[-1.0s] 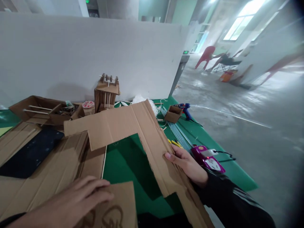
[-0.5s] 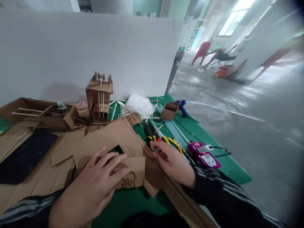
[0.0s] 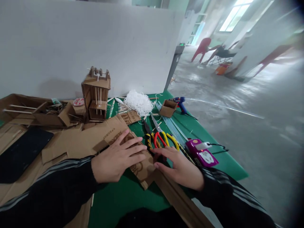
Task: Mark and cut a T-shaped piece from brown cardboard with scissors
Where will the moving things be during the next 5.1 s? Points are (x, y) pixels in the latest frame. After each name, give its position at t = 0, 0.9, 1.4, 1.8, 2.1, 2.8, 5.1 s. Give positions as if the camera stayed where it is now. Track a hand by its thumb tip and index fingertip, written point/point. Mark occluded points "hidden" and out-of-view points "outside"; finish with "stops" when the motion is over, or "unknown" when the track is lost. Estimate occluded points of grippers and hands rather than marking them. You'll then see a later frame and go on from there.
small printed cardboard rectangle: (133, 155) (137, 159) (137, 159) (138, 159) (138, 159) (137, 159) (108, 148)
left hand: (128, 166)/(145, 159) (134, 174)/(145, 168) (135, 174)/(145, 168) (135, 174)/(145, 168) (134, 174)/(145, 168) (135, 174)/(146, 168) (89, 152)/(108, 150)
right hand: (156, 164)/(151, 152) (162, 174)/(155, 163) (162, 174)/(156, 166) (169, 177)/(162, 170) (174, 182)/(175, 186) (175, 181)/(164, 175) unknown

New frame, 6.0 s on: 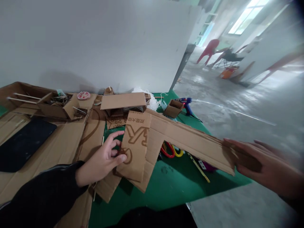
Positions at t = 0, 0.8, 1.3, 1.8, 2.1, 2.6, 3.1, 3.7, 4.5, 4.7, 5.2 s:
small printed cardboard rectangle: (134, 146) (147, 158) (147, 158) (147, 157) (148, 158) (148, 157) (148, 157) (147, 159) (131, 160) (124, 161) (126, 162)
left hand: (125, 153)/(123, 133) (136, 163)/(145, 160) (135, 164)/(144, 161) (136, 164)/(145, 160) (137, 164)/(140, 162) (132, 188)/(137, 165) (131, 189)/(130, 171) (132, 188)/(127, 173) (133, 192)/(138, 184) (136, 198)/(143, 180) (136, 193)/(133, 177)

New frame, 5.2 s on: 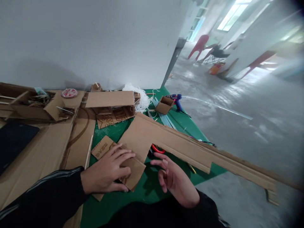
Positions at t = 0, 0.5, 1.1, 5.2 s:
large L-shaped cardboard sheet: (156, 134) (158, 134) (173, 131) (138, 156)
yellow pen with purple spots: (191, 168) (191, 168) (191, 168) (146, 133)
left hand: (128, 191)/(125, 176) (127, 192)/(139, 170) (133, 201)/(147, 177) unknown
right hand: (163, 159)/(155, 155) (194, 161)/(196, 146) (206, 175)/(216, 149) (144, 137)/(150, 134)

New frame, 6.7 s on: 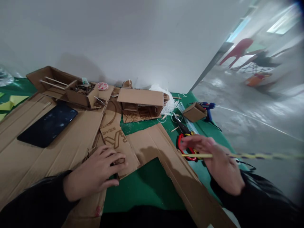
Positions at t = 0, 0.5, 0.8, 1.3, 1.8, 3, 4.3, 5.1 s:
large L-shaped cardboard sheet: (165, 151) (165, 151) (165, 151) (165, 151) (165, 151) (165, 151) (165, 151) (160, 137)
small printed cardboard rectangle: (119, 149) (119, 148) (118, 149) (119, 148) (120, 149) (119, 148) (120, 148) (136, 140)
yellow pen with purple spots: (233, 156) (176, 154) (174, 148) (163, 131) (175, 149) (175, 155) (176, 152) (195, 144)
left hand: (118, 180)/(129, 166) (119, 179)/(125, 168) (119, 175)/(127, 167) (118, 174)/(127, 167) (117, 173)/(128, 167) (119, 173)/(128, 166) (119, 171)/(128, 167) (136, 160)/(142, 158)
right hand: (206, 136)/(184, 143) (142, 150)/(145, 159) (154, 143)/(150, 166) (156, 143)/(155, 140) (145, 148)/(150, 159) (144, 154)/(157, 161) (146, 152)/(159, 161) (173, 128)/(169, 143)

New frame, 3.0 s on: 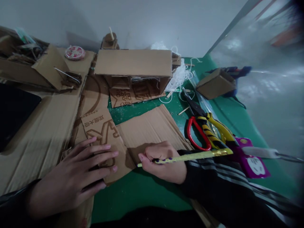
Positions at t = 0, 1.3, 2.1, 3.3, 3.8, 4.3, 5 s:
large L-shaped cardboard sheet: (161, 133) (161, 133) (159, 128) (160, 125) stops
small printed cardboard rectangle: (105, 144) (106, 145) (127, 134) (134, 129) (133, 128) (133, 129) (111, 116)
yellow pen with purple spots: (188, 157) (190, 152) (229, 141) (222, 137) (222, 140) (221, 141) (221, 134)
left hand: (106, 178)/(118, 170) (105, 176)/(118, 171) (128, 163)/(138, 158) (134, 157)/(144, 155) (135, 157)/(144, 155) (135, 157)/(145, 155) (112, 138)/(120, 123)
right hand: (140, 154)/(159, 165) (143, 151)/(161, 164) (187, 114)/(179, 139) (165, 131)/(183, 144) (167, 136)/(181, 147) (164, 136)/(181, 147) (169, 130)/(183, 145)

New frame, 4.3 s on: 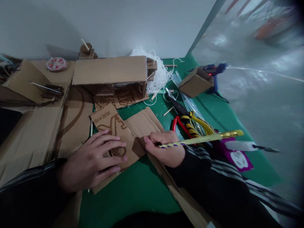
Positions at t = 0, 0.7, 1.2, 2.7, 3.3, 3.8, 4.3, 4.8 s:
small printed cardboard rectangle: (116, 135) (92, 124) (98, 122) (66, 200) (64, 198) (65, 197) (63, 196) (67, 192)
yellow pen with purple spots: (196, 140) (194, 133) (194, 132) (191, 133) stops
left hand: (118, 164)/(128, 161) (95, 147)/(102, 130) (111, 144)/(121, 118) (104, 189)/(105, 181) (103, 182)/(105, 176) (100, 186)/(104, 178) (96, 187)/(102, 177) (98, 184)/(104, 175)
right hand: (145, 139)/(161, 149) (149, 134)/(163, 147) (146, 134)/(161, 147) (144, 134)/(155, 148) (144, 135)/(155, 149) stops

